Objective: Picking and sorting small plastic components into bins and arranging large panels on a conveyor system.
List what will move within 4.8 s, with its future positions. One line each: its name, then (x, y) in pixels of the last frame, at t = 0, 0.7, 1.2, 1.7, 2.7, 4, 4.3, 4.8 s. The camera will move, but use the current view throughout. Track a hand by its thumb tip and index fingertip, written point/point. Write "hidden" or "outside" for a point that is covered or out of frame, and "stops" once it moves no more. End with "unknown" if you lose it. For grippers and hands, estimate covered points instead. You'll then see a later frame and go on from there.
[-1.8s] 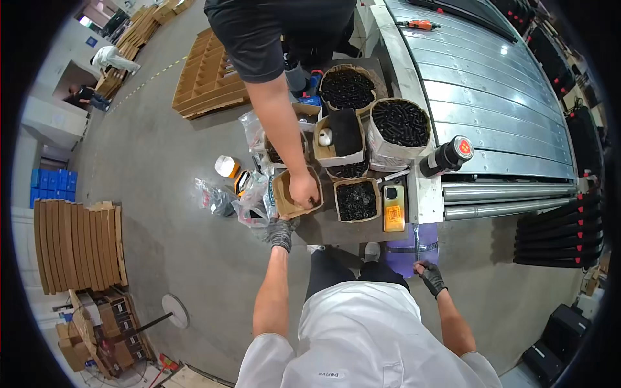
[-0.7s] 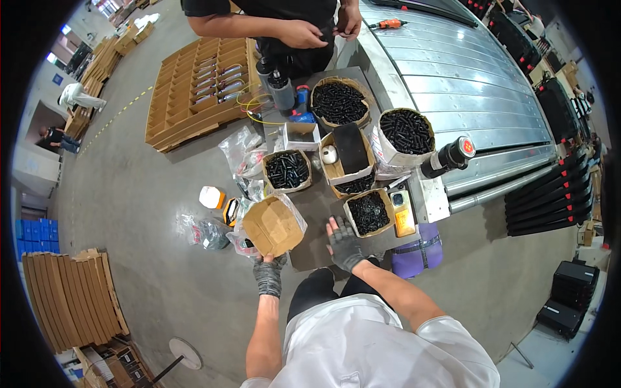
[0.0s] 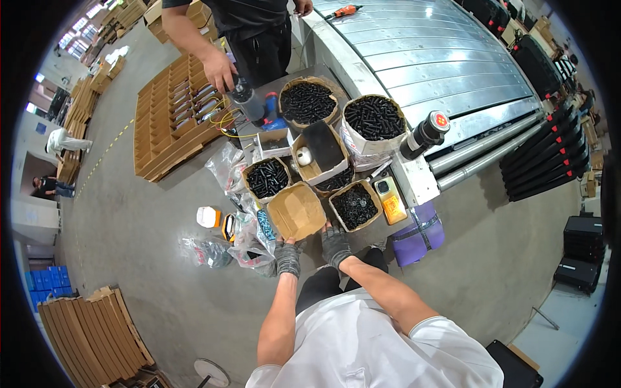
small pile of black washers: hidden (332, 228) (332, 228) (332, 228) (335, 232) (357, 264) (363, 256) hidden
left hand: (291, 239)/(286, 230) (310, 253)/(305, 247) (316, 268)/(314, 260) (334, 262)/(329, 253) (333, 242)/(326, 225) (354, 287)/(366, 276) (320, 283)/(321, 273) (319, 276)/(323, 271)
right hand: (324, 247)/(326, 224) (371, 238)/(366, 231) (353, 223)/(349, 201) (360, 205)/(356, 204) (375, 241)/(371, 242) (356, 255)/(341, 260) (368, 242)/(353, 242) (373, 209)/(371, 198)

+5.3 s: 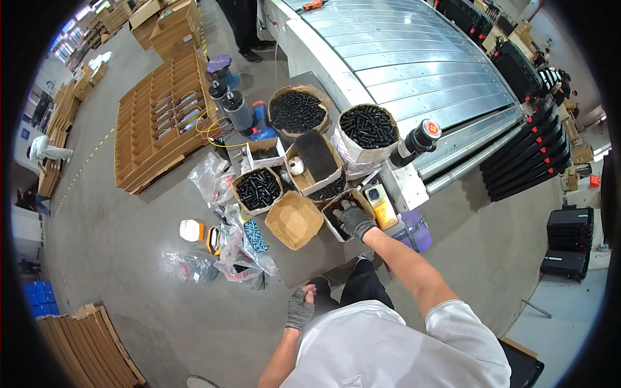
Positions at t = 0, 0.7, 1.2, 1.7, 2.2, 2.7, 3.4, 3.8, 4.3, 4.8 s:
handful of black washers: hidden (355, 211) (352, 217) (356, 217) (359, 223) (356, 223) (358, 230) (360, 231) (360, 227) (361, 225)
few black bolts: hidden hidden hidden hidden hidden (276, 217) (335, 233) (331, 238) (333, 239) (330, 243)
left hand: (310, 291)/(313, 286) (325, 277)/(325, 273) (316, 274)/(317, 270) (261, 206)/(255, 197) (262, 191)/(262, 182) (281, 213)/(275, 199) (343, 230)/(338, 229) (337, 236)/(332, 229) (338, 237)/(336, 232) (332, 239)/(329, 234)
right hand: (344, 224)/(335, 210) (355, 211)/(347, 204) (353, 208)/(347, 205) (354, 215)/(350, 207) (359, 221)/(355, 214) (356, 213)/(351, 213) (352, 226)/(346, 225) (355, 234)/(350, 231) (363, 215)/(353, 217) (364, 216)/(356, 214)

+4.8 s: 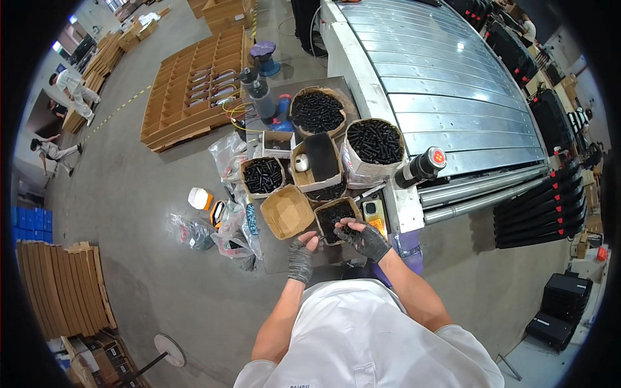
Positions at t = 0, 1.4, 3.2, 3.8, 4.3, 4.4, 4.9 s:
few black bolts: (313, 242) (309, 238) (327, 233) stops
left hand: (315, 238)/(315, 233) (311, 235)/(310, 230) (326, 232)/(324, 228) stops
right hand: (352, 225)/(345, 221) (346, 229)/(335, 217) (342, 232)/(337, 227) stops

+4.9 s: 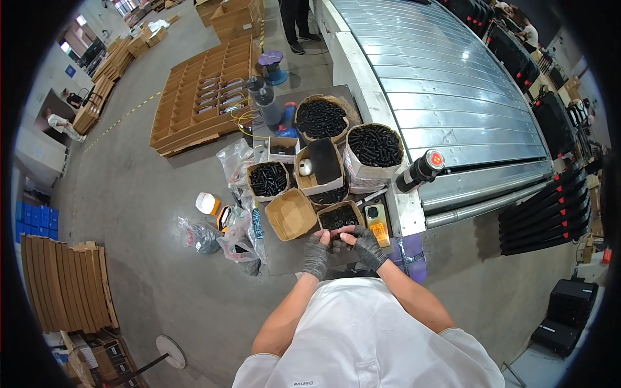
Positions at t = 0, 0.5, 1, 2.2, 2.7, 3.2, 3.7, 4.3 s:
right hand: (343, 234)/(339, 230) (344, 232)/(340, 228) (335, 239)/(333, 235) (356, 229)/(343, 224) (354, 231)/(345, 221) (351, 228)/(344, 226) (351, 233)/(344, 228) (349, 234)/(343, 231)

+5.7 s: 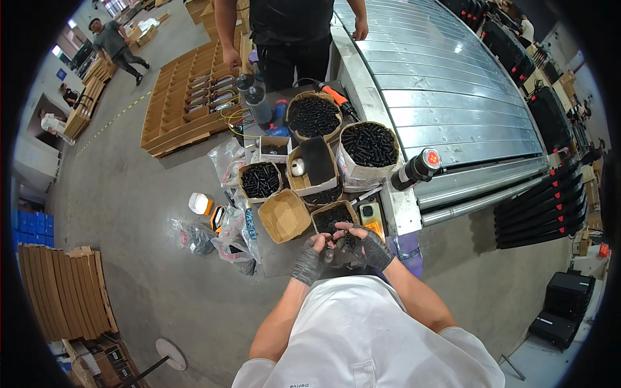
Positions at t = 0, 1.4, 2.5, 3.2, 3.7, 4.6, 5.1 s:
handful of black washers: (349, 241) (347, 246) (346, 243) (344, 247) (329, 248) (357, 260) (351, 245)
few black bolts: (326, 241) (332, 241) (330, 239) (330, 246) (315, 242) (296, 218) (301, 225)
left hand: (321, 236)/(328, 237) (327, 238)/(332, 239) (329, 238)/(332, 232) (328, 244)/(330, 237) (320, 251)/(319, 243) (295, 231)/(303, 222) (319, 256)/(321, 251)
right hand: (353, 230)/(338, 226) (344, 237)/(341, 244) (339, 238)/(339, 233) (339, 242)/(338, 237) (322, 243)/(323, 239) (356, 248)/(353, 251) (360, 235)/(347, 232)

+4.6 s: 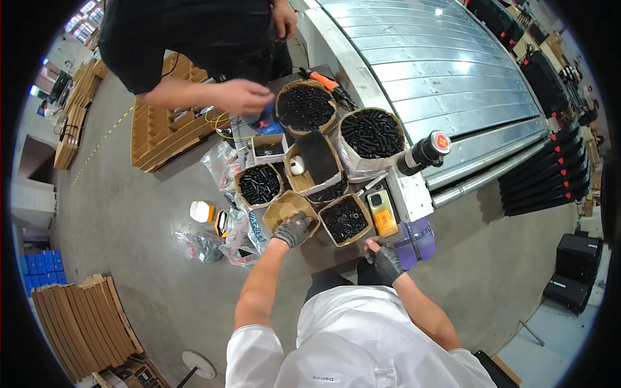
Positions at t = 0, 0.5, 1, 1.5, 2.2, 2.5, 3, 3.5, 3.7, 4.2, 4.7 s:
handful of black washers: (372, 253) (365, 241) (369, 243) (374, 257) (366, 256) (357, 246) (367, 250) (369, 248) (368, 248) (368, 244) (366, 241)
few black bolts: hidden hidden hidden hidden (254, 196) (316, 239) (338, 248) (341, 246) (349, 244) stops
left hand: (303, 230)/(309, 220) (332, 255)/(334, 250) (264, 219)/(260, 214) (271, 188)/(261, 170) (264, 195)/(263, 190) (320, 238)/(321, 232) (340, 247)/(340, 242) (341, 246)/(340, 243) (347, 247)/(344, 243) (348, 245)/(345, 242) (351, 243)/(349, 240)
right hand: (369, 242)/(367, 244) (372, 230)/(358, 228) (369, 236)/(361, 232) (373, 250)/(368, 246) (374, 245)/(361, 241) (363, 238)/(346, 235) (366, 245)/(355, 238) (369, 241)/(358, 239) (366, 240)/(357, 238) (366, 236)/(356, 234) (361, 243)/(355, 236)

